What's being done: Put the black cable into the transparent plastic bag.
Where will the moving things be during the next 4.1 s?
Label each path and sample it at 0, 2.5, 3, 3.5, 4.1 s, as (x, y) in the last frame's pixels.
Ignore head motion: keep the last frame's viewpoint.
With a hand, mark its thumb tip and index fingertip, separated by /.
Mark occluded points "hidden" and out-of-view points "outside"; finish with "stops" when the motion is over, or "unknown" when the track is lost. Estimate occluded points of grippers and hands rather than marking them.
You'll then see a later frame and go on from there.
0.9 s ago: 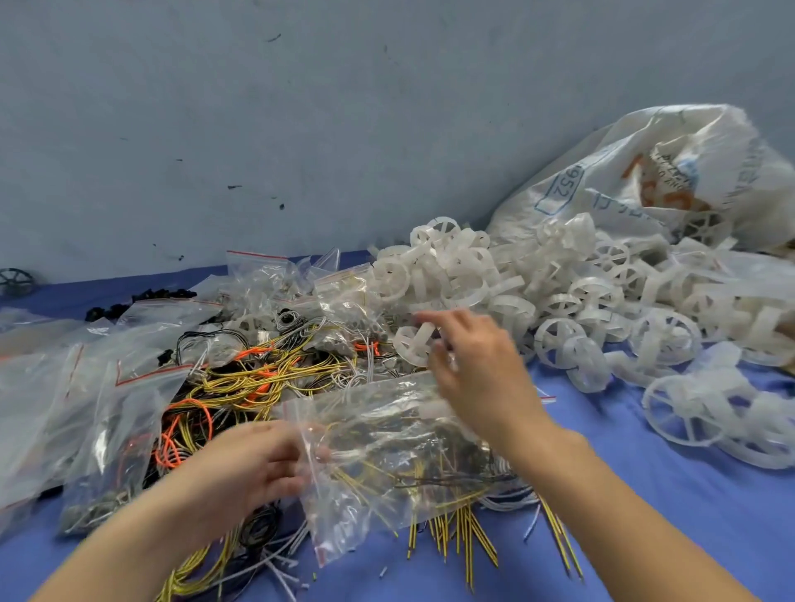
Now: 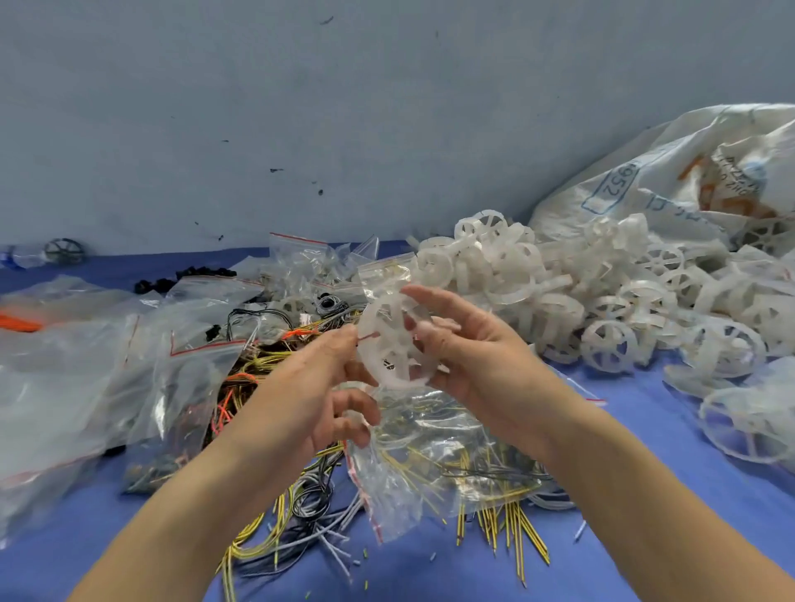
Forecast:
clear zip bag with red seal: (441, 459) (517, 439) (503, 433) (490, 445) (450, 452)
white plastic spoked wheel: (397, 341) hidden hidden (539, 407) (539, 407)
right hand: (419, 331)/(399, 293) (374, 427)/(376, 417) (368, 432)/(368, 427) (348, 399)/(369, 401) (408, 342)/(416, 363)

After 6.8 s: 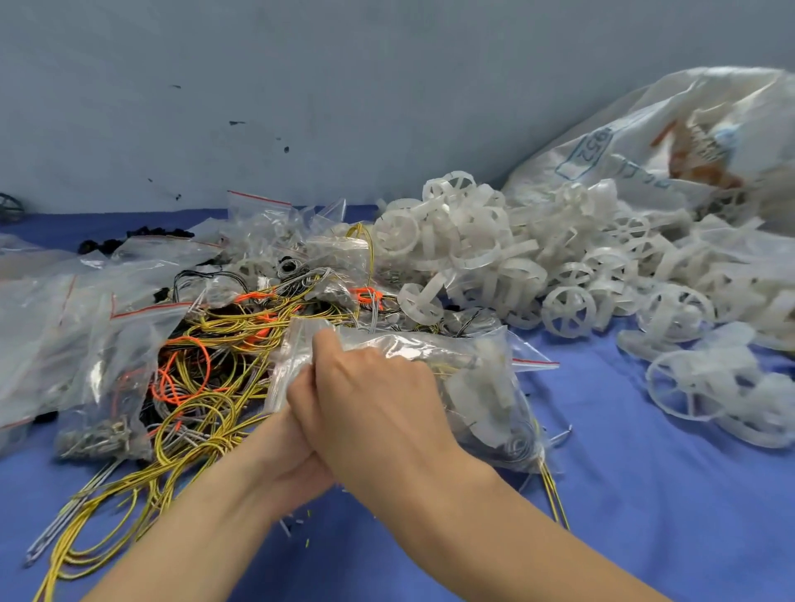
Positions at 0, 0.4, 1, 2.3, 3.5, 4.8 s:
clear zip bag with red seal: (441, 385) (466, 387) (398, 406) (308, 291) (344, 363) (313, 372)
white plastic spoked wheel: (491, 379) (491, 379) hidden (307, 386) (350, 433) (340, 448)
small clear bag of metal parts: (453, 379) hidden hidden (340, 314) (374, 383) (351, 393)
right hand: (319, 391)/(342, 375) (329, 376)/(353, 365) (337, 284)/(357, 301) (394, 185)/(377, 178) (438, 246)/(428, 221) (286, 255)/(292, 256)

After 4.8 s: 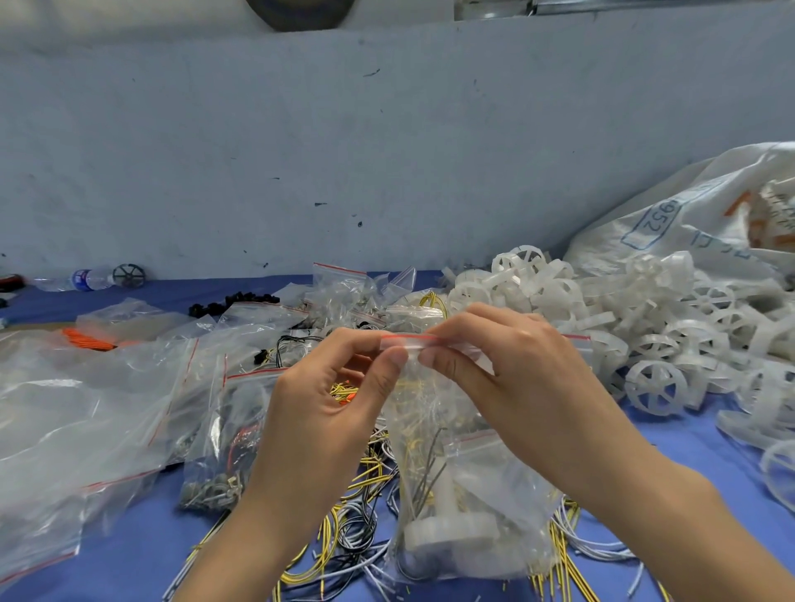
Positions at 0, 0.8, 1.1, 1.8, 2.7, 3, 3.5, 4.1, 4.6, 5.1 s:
clear zip bag with red seal: (470, 457) (464, 457) (453, 463) (428, 449) (433, 466) (440, 464) (438, 456) (484, 412) (474, 441) (460, 435)
white plastic spoked wheel: (450, 524) (446, 523) (440, 527) (423, 521) (421, 538) (422, 543) (430, 537) (475, 499) (453, 514) (431, 509)
small clear bag of metal parts: (499, 478) (495, 475) (490, 477) (458, 460) (446, 484) (446, 478) (450, 475) (512, 440) (508, 471) (488, 458)
left hand: (402, 354)/(409, 345) (395, 349)/(396, 345) (406, 363)/(413, 353) (385, 355)/(387, 353) (440, 353)/(430, 351) (448, 329)/(453, 339) (439, 342)/(437, 362) (390, 341)/(398, 351) (433, 332)/(436, 333) (385, 325)/(390, 324)
right hand: (422, 345)/(420, 343) (437, 342)/(438, 346) (433, 352)/(432, 356) (460, 335)/(459, 342) (439, 347)/(433, 345) (439, 317)/(436, 336) (480, 300)/(470, 326) (565, 271)/(547, 292) (441, 339)/(440, 339) (483, 327)/(483, 333)

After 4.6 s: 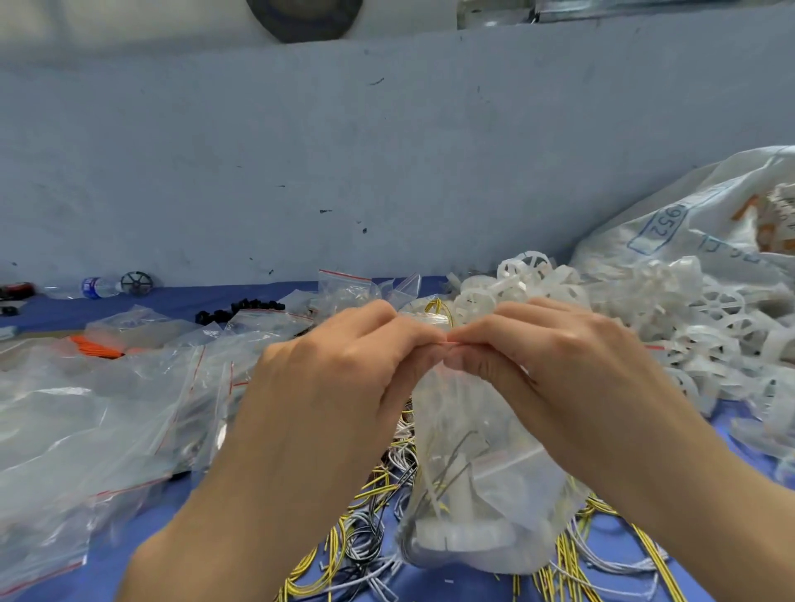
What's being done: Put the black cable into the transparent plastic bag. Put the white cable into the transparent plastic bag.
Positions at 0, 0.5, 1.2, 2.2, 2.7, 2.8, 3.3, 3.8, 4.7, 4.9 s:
clear zip bag with red seal: (484, 453) (469, 447) (446, 431) outside outside outside outside hidden hidden hidden
white plastic spoked wheel: (463, 528) (440, 521) (415, 509) outside hidden hidden hidden hidden hidden hidden
small clear bag of metal parts: (519, 484) (498, 470) (472, 456) outside hidden hidden hidden hidden hidden hidden
left hand: (441, 343)/(444, 342) (393, 335)/(398, 334) (345, 333)/(354, 326) outside outside (791, 309)/outside unknown
right hand: (449, 349)/(447, 349) (491, 336)/(491, 342) (532, 321)/(525, 321) outside outside outside outside (316, 346)/(324, 337) (305, 375)/(326, 349) (305, 369)/(321, 340)

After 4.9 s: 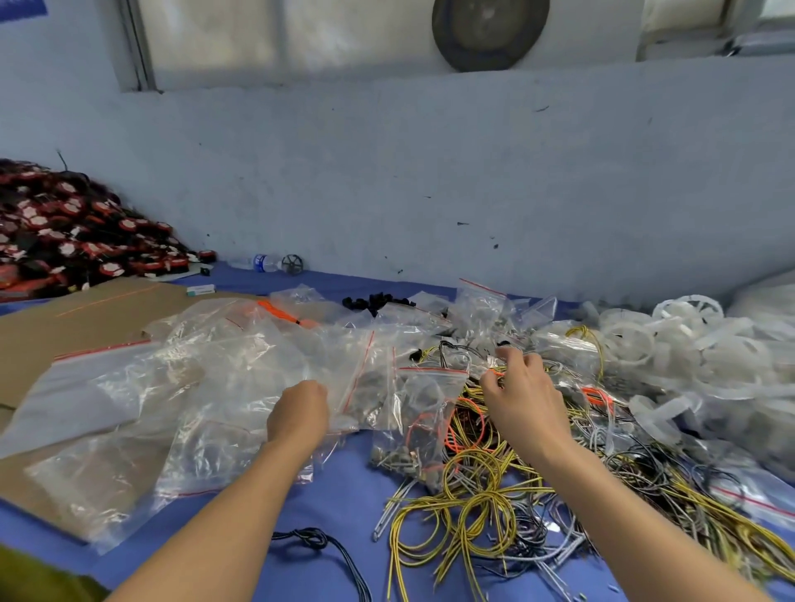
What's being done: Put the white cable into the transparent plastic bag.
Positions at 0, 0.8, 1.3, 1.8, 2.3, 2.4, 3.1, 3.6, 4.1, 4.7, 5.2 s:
clear plastic zip bag: (248, 403) (554, 463) (583, 454) (612, 451) (669, 484) (678, 491) (762, 523) (772, 516) (768, 519) outside outside
coiled yellow cable: hidden hidden hidden hidden hidden hidden hidden hidden (510, 404) (598, 402) (610, 407)
left hand: (311, 395)/(317, 411) (478, 390)/(481, 414) (485, 375)/(496, 392) (497, 405)/(519, 416) (558, 429)/(556, 423) (575, 434)/(567, 429) (588, 492)/(636, 483) (540, 430)/(565, 429) (495, 415)/(486, 406) (586, 378)/(592, 369) (591, 396)/(585, 399)
right hand: (490, 368)/(499, 345) (656, 420)/(664, 399) (673, 427)/(651, 445) (722, 435)/(685, 456) (782, 467)/(775, 480) (786, 482)/outside (625, 492)/(625, 460) (655, 481)/(646, 451) (634, 476)/(635, 449) (627, 418)/(631, 371) (626, 408)/(606, 418)

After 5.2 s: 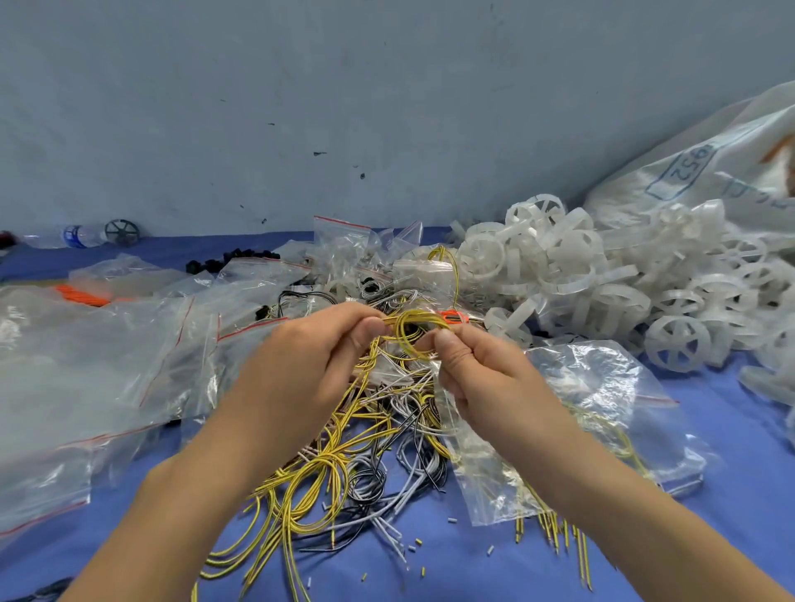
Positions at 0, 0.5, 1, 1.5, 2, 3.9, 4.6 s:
clear plastic zip bag: (590, 416) (590, 416) (590, 416) (590, 416) (584, 422) (464, 496) (529, 416)
coiled yellow cable: (414, 331) (448, 343) (449, 349) (431, 378) (416, 410) (548, 502) (575, 401)
left hand: (381, 324)/(389, 328) (417, 356)/(436, 375) (440, 374)/(450, 402) (389, 400)/(393, 423) (374, 426)/(387, 459) (530, 479)/(546, 498) (495, 413)/(517, 398)
right hand: (435, 329)/(410, 346) (459, 327)/(439, 343) (459, 334)/(444, 350) (460, 353)/(448, 367) (465, 400)/(458, 376) (478, 351)/(464, 339) (622, 318)/(640, 374)

